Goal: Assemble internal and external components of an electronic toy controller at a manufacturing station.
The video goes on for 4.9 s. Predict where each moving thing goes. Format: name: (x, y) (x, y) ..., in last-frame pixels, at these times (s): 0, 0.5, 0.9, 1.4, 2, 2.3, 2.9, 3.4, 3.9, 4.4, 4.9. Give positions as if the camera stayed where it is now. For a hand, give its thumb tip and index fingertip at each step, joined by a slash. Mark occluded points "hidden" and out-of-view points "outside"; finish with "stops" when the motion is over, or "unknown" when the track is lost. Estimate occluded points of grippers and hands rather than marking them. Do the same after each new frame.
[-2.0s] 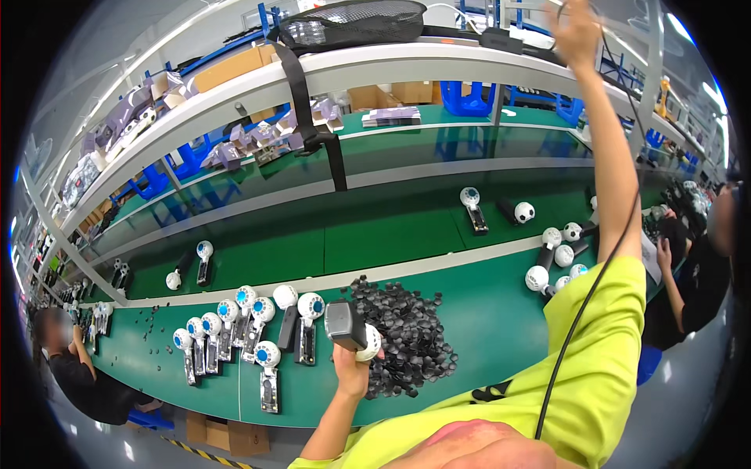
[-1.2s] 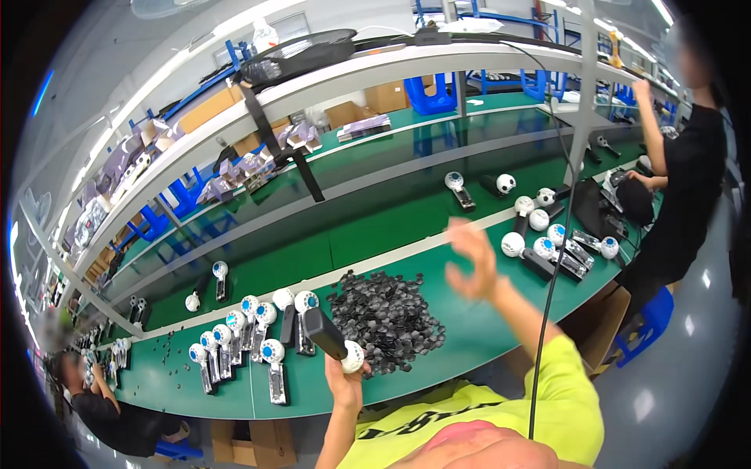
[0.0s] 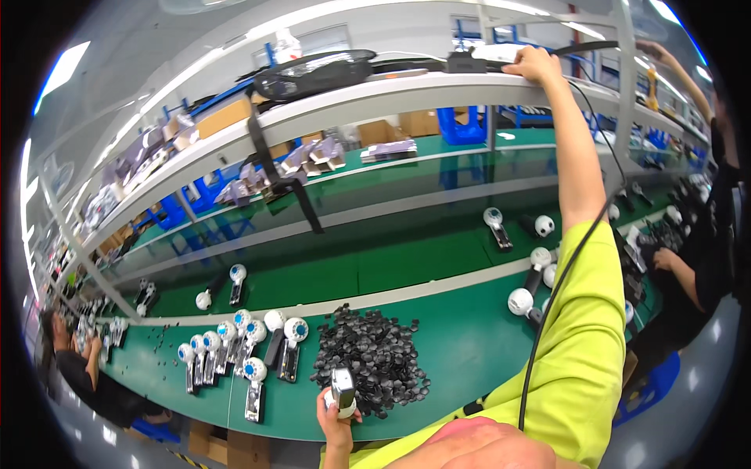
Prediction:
white soccer-ball handheld fan: (341, 395) (345, 393) (347, 387) (402, 317) (413, 312) (399, 321) (398, 325) (387, 323) (390, 324) (402, 318) (388, 334)
long black sheet: (569, 50) (546, 61) (620, 28) hidden hidden hidden hidden hidden hidden hidden hidden
left hand: (336, 403)/(336, 387) (334, 402)/(337, 386) (336, 395)/(342, 379) (376, 339)/(363, 313) (372, 352)/(372, 349) (376, 357)/(374, 357) (374, 364)/(370, 363) (356, 354)/(355, 352) (360, 361)/(356, 359) (368, 365)/(369, 363) (379, 372)/(370, 370)
right hand: (509, 68)/(522, 66) (563, 48)/(577, 56) (602, 94)/(600, 83) (386, 315)/(390, 297) (408, 311)/(411, 303) (390, 327)/(399, 307) (387, 336)/(399, 316) (372, 343)/(384, 307) (368, 351)/(369, 343) (391, 340)/(384, 328) (381, 360)/(368, 349)

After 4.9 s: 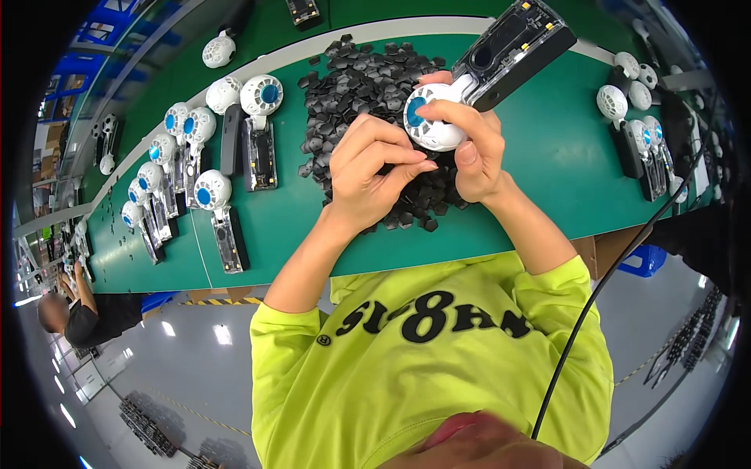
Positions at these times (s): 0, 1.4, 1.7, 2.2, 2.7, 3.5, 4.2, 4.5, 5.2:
white soccer-ball handheld fan: (464, 94) (468, 78) (544, 46) (532, 48) (544, 40) (456, 63) (451, 68) (446, 71) (445, 78)
white fan with blue center: (303, 9) (303, 9) outside (577, 60) (571, 67) stops
left hand: (428, 159)/(417, 159) (457, 153)/(431, 77) (400, 7)/outside (533, 85)/(546, 67) (439, 83)/(433, 75) (378, 121)/(377, 113) (367, 101)/(370, 94) (376, 107)/(372, 105) (409, 134)/(401, 113)
right hand: (454, 147)/(415, 118) (429, 128)/(435, 101) (500, 46)/(520, 35) (481, 61)/(497, 45) (503, 60)/(525, 25) (439, 112)/(439, 59) (425, 117)/(434, 56) (421, 122)/(430, 59) (416, 126)/(436, 60)

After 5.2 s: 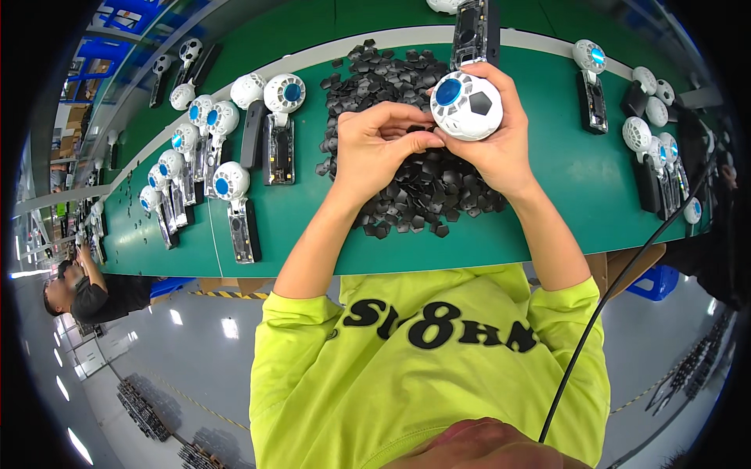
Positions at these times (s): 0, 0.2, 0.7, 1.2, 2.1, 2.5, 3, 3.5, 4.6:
white soccer-ball handheld fan: (469, 84) (476, 80) (474, 83) (474, 84) (481, 88) (469, 91) (483, 81) (481, 81) (486, 89)
left hand: (433, 139)/(426, 118) (431, 130)/(431, 114) (418, 122)/(421, 106) (405, 104)/(412, 91) (421, 120)/(424, 116) (419, 113)/(424, 112) (377, 84)/(368, 98) (410, 107)/(397, 109) (431, 131)/(429, 125)
right hand: (439, 130)/(462, 67) (444, 123)/(469, 60) (443, 123)/(471, 63) (445, 126)/(470, 65) (444, 127)/(480, 60) (440, 126)/(472, 65) (447, 118)/(487, 57) (448, 121)/(489, 60) (450, 153)/(495, 84)

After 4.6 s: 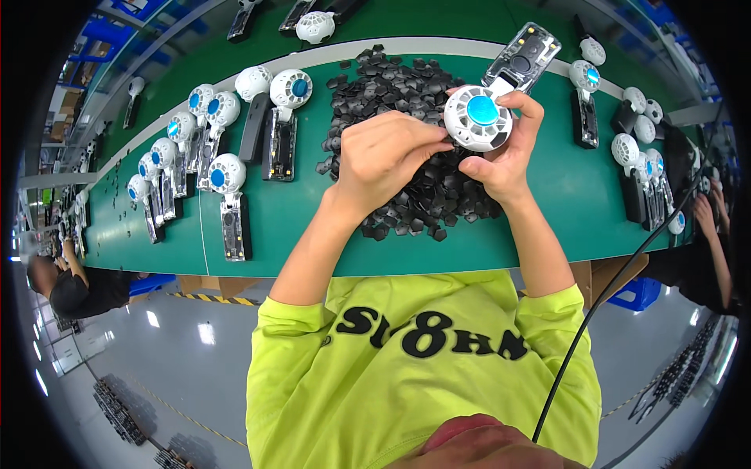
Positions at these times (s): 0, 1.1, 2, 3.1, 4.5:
white soccer-ball handheld fan: (493, 98) (496, 109) (495, 114) (504, 107) (497, 125)
left hand: (437, 134)/(437, 128) (449, 156)/(447, 154) (466, 151)/(458, 124) (456, 151)/(450, 149) (475, 186)/(476, 119)
right hand: (454, 156)/(501, 95) (452, 166)/(499, 115) (442, 174)/(472, 113) (443, 160)/(485, 97) (460, 187)/(483, 116)

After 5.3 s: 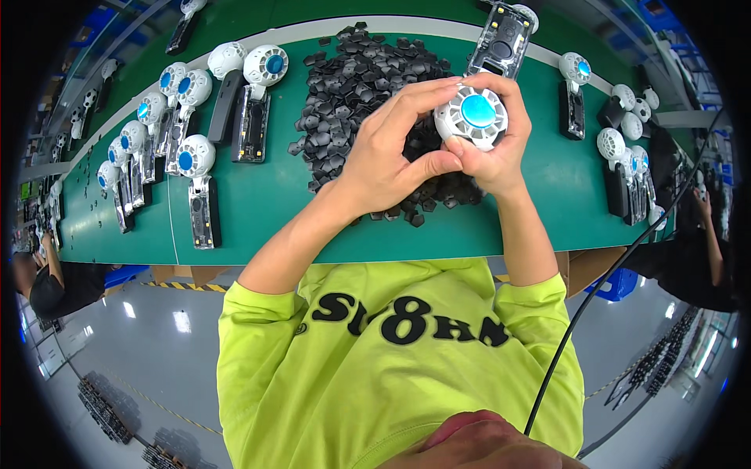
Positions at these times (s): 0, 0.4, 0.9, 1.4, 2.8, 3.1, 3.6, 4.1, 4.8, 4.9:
white soccer-ball handheld fan: (481, 94) (462, 102) (477, 102) (487, 106) (456, 111) (463, 111) (419, 137) (394, 105) (400, 31) (434, 28)
white ball fan with black handle: (527, 18) (527, 18) (527, 18) (527, 18) (527, 18) (527, 18) (527, 18) (594, 52) (656, 64) (656, 64)
left hand: (464, 164)/(465, 99) (436, 141)/(455, 131) (431, 144)/(443, 140) (438, 156)/(439, 149) (473, 192)/(459, 76) (477, 194)/(470, 83) (391, 126)/(388, 70) (372, 118)/(367, 60) (390, 86)/(349, 28) (345, 70)/(326, 41)
right hand: (449, 144)/(465, 78) (442, 156)/(445, 87) (422, 158)/(466, 80) (426, 159)/(480, 86) (422, 170)/(451, 90) (428, 163)/(455, 89) (525, 87)/(480, 50) (591, 58)/(598, 46) (373, 61)/outside (426, 33)/outside

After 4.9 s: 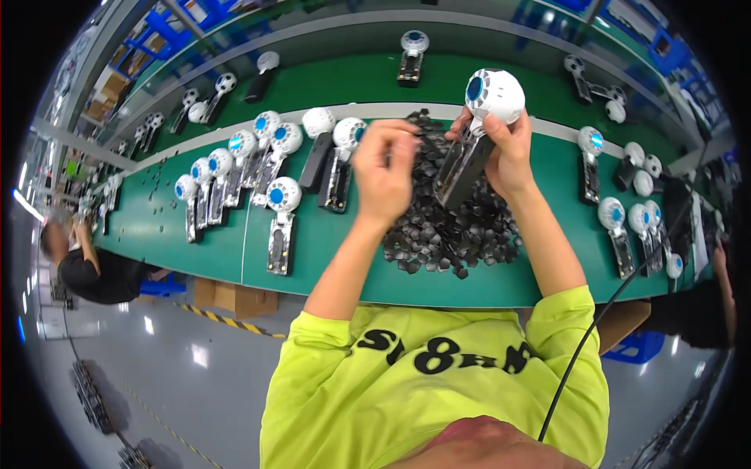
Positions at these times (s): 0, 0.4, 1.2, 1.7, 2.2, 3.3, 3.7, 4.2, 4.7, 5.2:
white soccer-ball handheld fan: (481, 121) (541, 155) (533, 166) (536, 167) (518, 171) (513, 191) (512, 194) (522, 184) (497, 192) (503, 188)
small black pentagon piece: hidden hidden hidden hidden (464, 176) (501, 212) (499, 212) hidden hidden hidden
left hand: (420, 148)/(407, 125) (414, 137)/(416, 130) (420, 151)/(424, 156) (449, 172)/(448, 167) (452, 181)/(463, 173) (499, 209)/(492, 167) (507, 214)/(501, 155) (456, 217)/(458, 214) (465, 204)/(461, 205) (456, 216)/(459, 208)
right hand: (476, 126)/(477, 83) (559, 145)/(529, 117) (550, 156)/(519, 127) (546, 139)/(525, 134) (521, 152)/(507, 138) (488, 216)/(520, 154) (489, 217)/(512, 165) (541, 153)/(503, 156) (513, 158)/(477, 166) (524, 154)/(485, 159)

